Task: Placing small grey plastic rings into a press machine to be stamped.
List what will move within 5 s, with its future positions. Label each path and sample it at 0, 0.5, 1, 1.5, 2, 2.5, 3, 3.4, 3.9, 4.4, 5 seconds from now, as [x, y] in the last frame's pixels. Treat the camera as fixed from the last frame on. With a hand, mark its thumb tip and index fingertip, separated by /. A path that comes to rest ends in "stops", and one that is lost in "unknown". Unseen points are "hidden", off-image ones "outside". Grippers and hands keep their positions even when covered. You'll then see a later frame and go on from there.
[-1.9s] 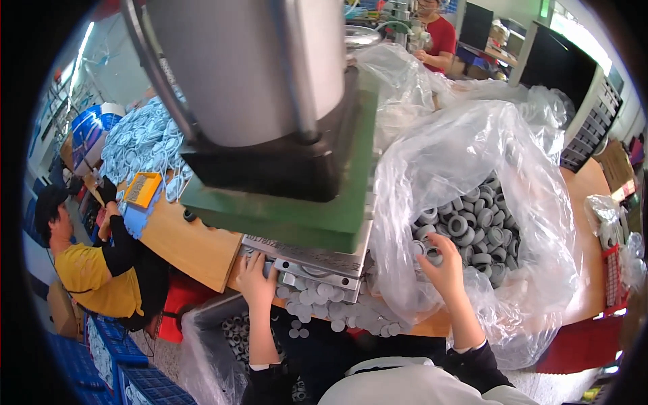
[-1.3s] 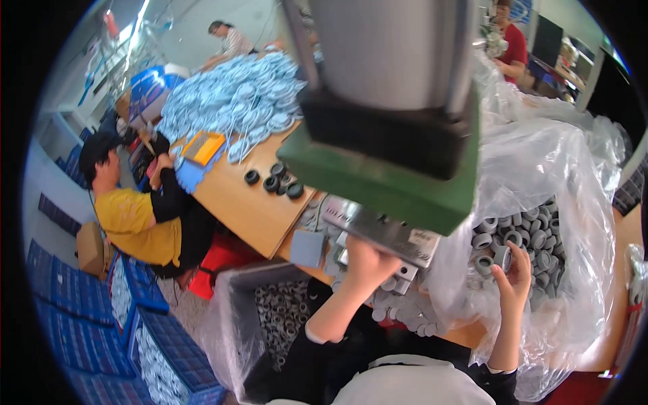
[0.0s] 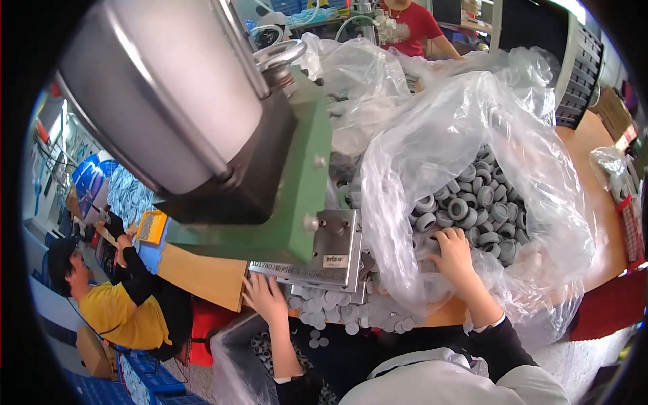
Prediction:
grey plastic ring: [433, 246] [407, 250] hidden hidden hidden [293, 295] hidden hidden hidden hidden hidden
grey plastic ring: hidden hidden hidden [418, 240] [444, 233] hidden hidden hidden [310, 278] hidden hidden
grey plastic ring: hidden hidden hidden hidden hidden hidden hidden [422, 211] [410, 247] hidden hidden
left hand: [274, 281]/[259, 271] [328, 249]/[308, 241] [269, 336]/[240, 338] [278, 284]/[265, 272] [323, 270]/[295, 248] [310, 284]/[283, 278] [265, 284]/[262, 277] [278, 286]/[265, 273] [327, 260]/[307, 252] [262, 305]/[234, 300] [278, 281]/[271, 268]
right hand: [435, 257]/[438, 234] [409, 274]/[408, 250] [322, 284]/[324, 263] [407, 251]/[411, 226] [431, 246]/[446, 218] [343, 295]/[348, 255] [368, 258]/[381, 228] [420, 222]/[431, 203] [397, 270]/[408, 231] [318, 284]/[320, 259] [415, 227]/[423, 222]

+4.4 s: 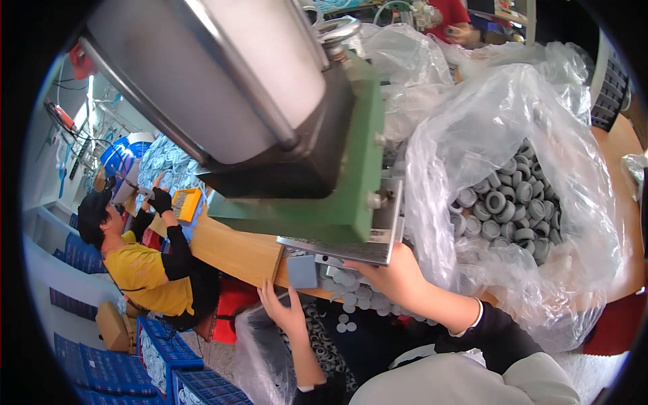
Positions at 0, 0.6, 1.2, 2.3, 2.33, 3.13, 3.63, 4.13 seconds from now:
grey plastic ring: hidden hidden [340, 245] [348, 263] [339, 275] hidden hidden hidden
grey plastic ring: hidden hidden [450, 192] [422, 246] [411, 249] [365, 255] [345, 272] [320, 292]
grey plastic ring: hidden hidden hidden hidden hidden [466, 246] [491, 234] [372, 258]
left hand: [291, 288]/[264, 282] [309, 265]/[303, 252] [311, 258]/[300, 244] [357, 259]/[333, 250] [351, 267]/[326, 259] [314, 247]/[294, 235] [369, 236]/[356, 228] [329, 284]/[307, 279]
right hand: [352, 270]/[356, 244] [449, 218]/[458, 213] [445, 201]/[460, 188] [409, 275]/[418, 234] [394, 278]/[402, 237] [463, 250]/[461, 231] [496, 231]/[486, 217] [372, 275]/[375, 240]

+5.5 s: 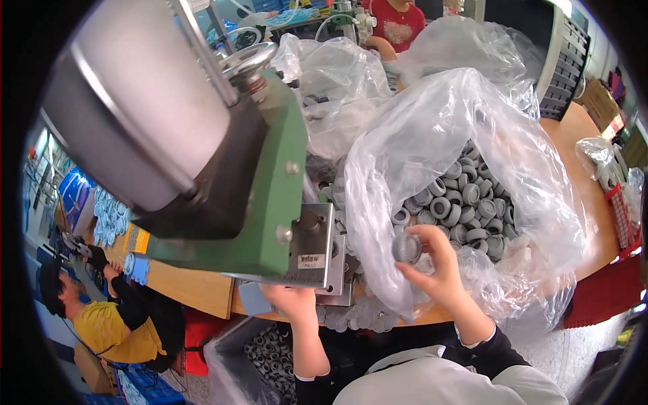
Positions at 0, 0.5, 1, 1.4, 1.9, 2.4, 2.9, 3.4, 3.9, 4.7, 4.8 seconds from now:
grey plastic ring: hidden hidden hidden [485, 237] [401, 245] hidden hidden hidden [286, 287] hidden hidden
grey plastic ring: hidden hidden hidden hidden hidden hidden hidden [464, 220] [439, 225] hidden hidden
left hand: [303, 262]/[286, 255] [233, 340]/[230, 339] [253, 272]/[256, 271] [278, 291]/[262, 281] [316, 264]/[293, 257] [263, 336]/[234, 343] [269, 287]/[250, 272] [282, 283]/[257, 270] [301, 276]/[282, 266] [276, 288]/[263, 277] [271, 291]/[259, 281]
right hand: [402, 264]/[416, 231] [302, 290]/[300, 271] [448, 253]/[461, 234] [483, 247]/[491, 231] [397, 261]/[399, 224] [304, 285]/[304, 264] [424, 244]/[439, 217] [459, 232]/[470, 215] [453, 237]/[449, 219] [313, 294]/[309, 262] [330, 299]/[332, 253]

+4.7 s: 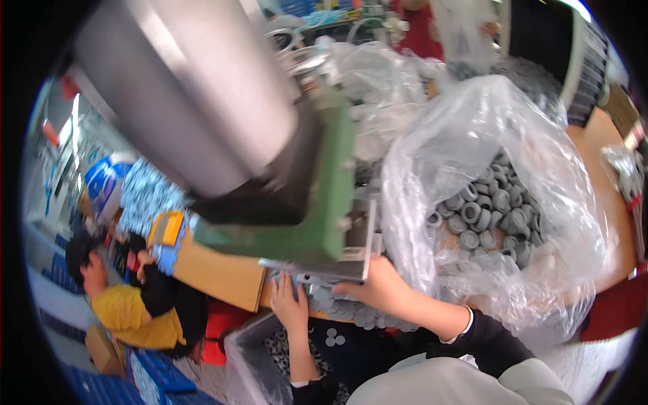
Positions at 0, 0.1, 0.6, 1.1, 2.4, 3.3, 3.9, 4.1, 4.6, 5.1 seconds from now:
grey plastic ring: hidden hidden [465, 212] [367, 282] hidden hidden hidden hidden hidden hidden
grey plastic ring: hidden hidden hidden hidden hidden [339, 265] [336, 273] [335, 275] [330, 283] hidden
grey plastic ring: hidden hidden hidden hidden hidden hidden hidden [444, 223] [411, 259] [337, 269]
left hand: [300, 287]/[287, 276] [295, 289]/[283, 280] [316, 287]/[286, 273] [326, 289]/[301, 284] [362, 248]/[349, 247] [292, 303]/[274, 296] [301, 288]/[287, 278] [329, 285]/[297, 273] [350, 274]/[319, 266] [283, 315]/[259, 309]
right hand: [339, 292]/[336, 260] [355, 297]/[359, 252] [463, 226]/[472, 207] [371, 301]/[374, 266] [482, 225]/[478, 211] [339, 278]/[344, 258] [437, 229]/[430, 221] [445, 235]/[446, 228] [408, 278]/[408, 239] [339, 276]/[343, 254]

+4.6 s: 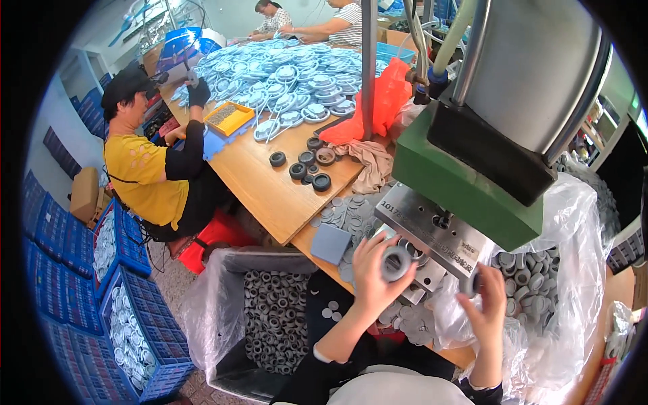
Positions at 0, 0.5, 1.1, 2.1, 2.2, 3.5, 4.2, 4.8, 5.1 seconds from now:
grey plastic ring: [470, 283] [411, 254] hidden [270, 299] [269, 297] hidden hidden hidden hidden
grey plastic ring: hidden hidden [489, 276] hidden hidden [392, 254] hidden hidden hidden
grey plastic ring: hidden hidden hidden hidden hidden [468, 286] [402, 256] hidden hidden
left hand: [413, 266]/[394, 242] [307, 264]/[289, 245] [343, 252]/[334, 234] [282, 296]/[263, 284] [281, 293]/[263, 281] [413, 249]/[403, 236] [334, 246]/[330, 234] [360, 263]/[343, 231] [406, 240]/[399, 218]
right hand: [457, 298]/[477, 266] [411, 262]/[422, 244] [483, 283]/[498, 267] [397, 269]/[407, 250] [395, 265]/[405, 247] [451, 303]/[479, 270] [409, 283]/[434, 248] [478, 300]/[496, 296] [482, 295]/[504, 283]

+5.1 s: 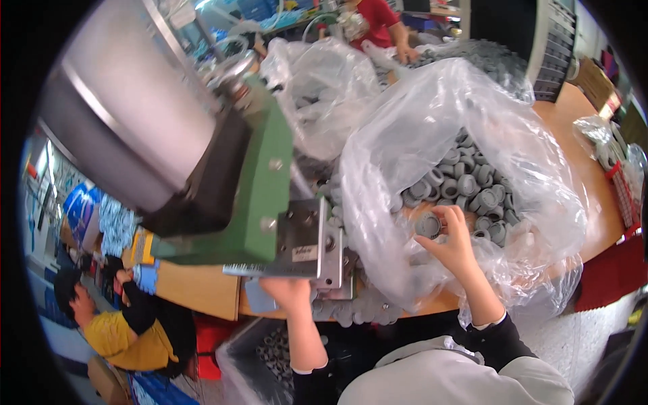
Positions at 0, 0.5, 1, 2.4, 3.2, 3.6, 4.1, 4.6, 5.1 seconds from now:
grey plastic ring: hidden hidden [467, 183] hidden hidden [291, 304] hidden hidden hidden
grey plastic ring: hidden hidden hidden hidden [476, 207] [330, 278] [320, 278] [311, 278] [303, 278]
left hand: [303, 256]/[285, 243] [275, 336]/[245, 344] [269, 292]/[258, 283] [268, 327]/[249, 324] [299, 270]/[271, 259] [297, 291]/[277, 287] [272, 287]/[260, 278] [279, 292]/[257, 282] [315, 261]/[297, 255]
right hand: [421, 242]/[434, 215] [305, 288]/[304, 263] [444, 219]/[458, 186] [313, 287]/[310, 262] [470, 219]/[485, 196] [334, 288]/[329, 250] [324, 298]/[318, 250] [429, 196]/[432, 179] [373, 284]/[369, 244]

